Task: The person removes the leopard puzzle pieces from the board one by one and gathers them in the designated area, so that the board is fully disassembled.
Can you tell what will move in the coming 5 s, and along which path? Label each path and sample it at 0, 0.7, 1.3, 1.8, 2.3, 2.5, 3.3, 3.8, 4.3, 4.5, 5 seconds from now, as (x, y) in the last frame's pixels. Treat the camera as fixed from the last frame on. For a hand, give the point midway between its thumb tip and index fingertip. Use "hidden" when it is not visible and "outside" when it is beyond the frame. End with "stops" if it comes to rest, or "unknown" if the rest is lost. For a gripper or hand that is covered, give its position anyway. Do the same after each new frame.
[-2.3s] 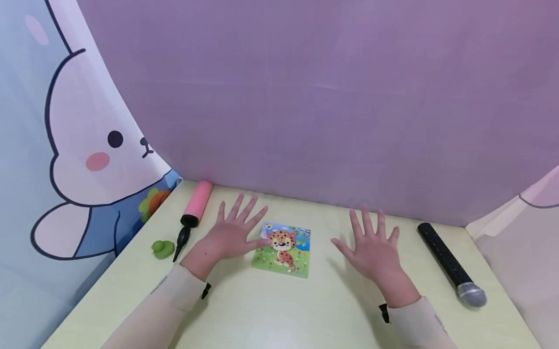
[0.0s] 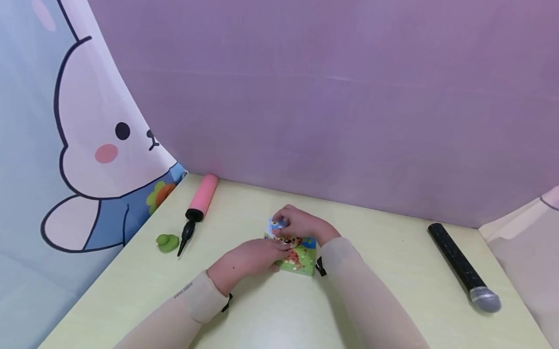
pale blue corner puzzle piece with leopard ear: (274, 227) (275, 228) (275, 226) (276, 226) (277, 224) (280, 223) (313, 215) (334, 219) (336, 234) stops
right hand: (272, 228) (272, 229) (273, 227) (273, 226) (272, 223) (275, 219) (309, 209) (329, 216) (332, 231) stops

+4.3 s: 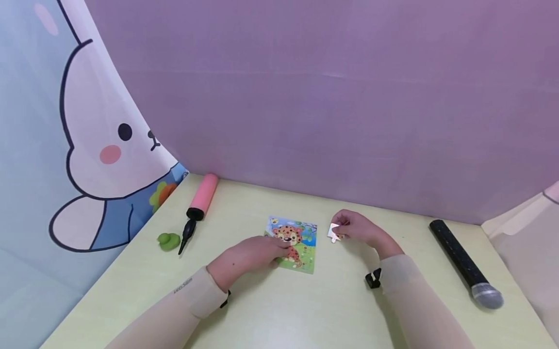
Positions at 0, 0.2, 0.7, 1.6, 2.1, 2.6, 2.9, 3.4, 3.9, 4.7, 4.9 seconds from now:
right hand: (331, 230) (330, 230) (329, 229) (319, 216) (301, 214) (291, 217) (288, 219) (285, 227) stops

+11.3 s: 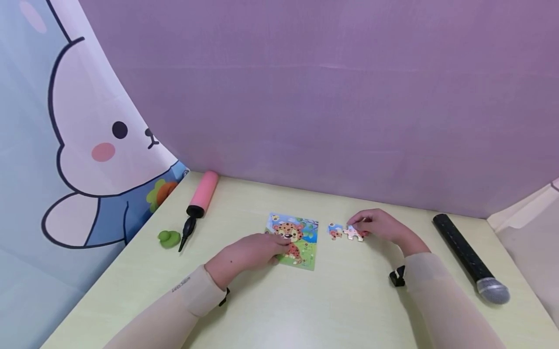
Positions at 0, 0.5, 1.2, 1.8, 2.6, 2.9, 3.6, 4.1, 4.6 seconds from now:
right hand: (350, 226) (350, 226) (349, 226) (347, 217) (312, 209) (304, 215) (302, 226) stops

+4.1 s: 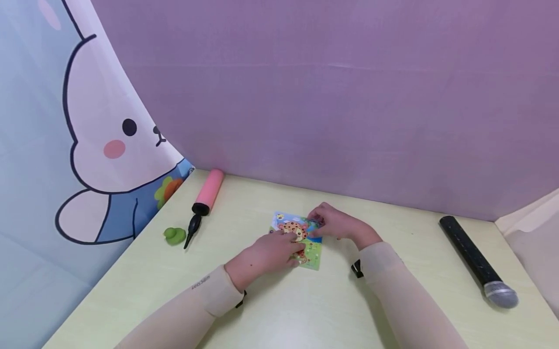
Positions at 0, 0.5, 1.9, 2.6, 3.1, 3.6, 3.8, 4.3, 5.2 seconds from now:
blue and green corner puzzle piece: (314, 227) (314, 227) (314, 224) (323, 216) (347, 216) (373, 220) (380, 226) (386, 237) (384, 240)
right hand: (307, 228) (308, 229) (307, 225) (316, 216) (343, 213) (368, 218) (376, 222) (380, 233) (376, 235)

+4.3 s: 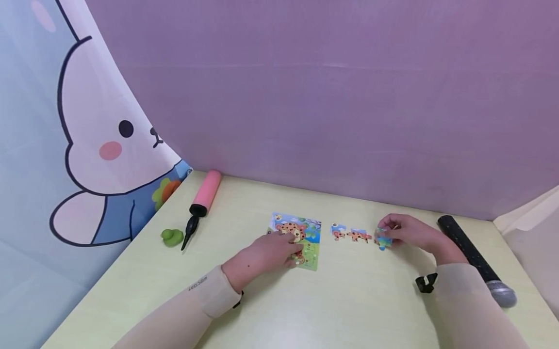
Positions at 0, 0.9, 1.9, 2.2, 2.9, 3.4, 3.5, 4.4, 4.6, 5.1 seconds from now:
left hand: (297, 258) (296, 258) (297, 258) (296, 258) (301, 265) (303, 279) (302, 281) (297, 284) stops
right hand: (378, 233) (373, 235) (373, 236) (373, 228) (319, 211) (286, 219) (283, 221) (274, 232) stops

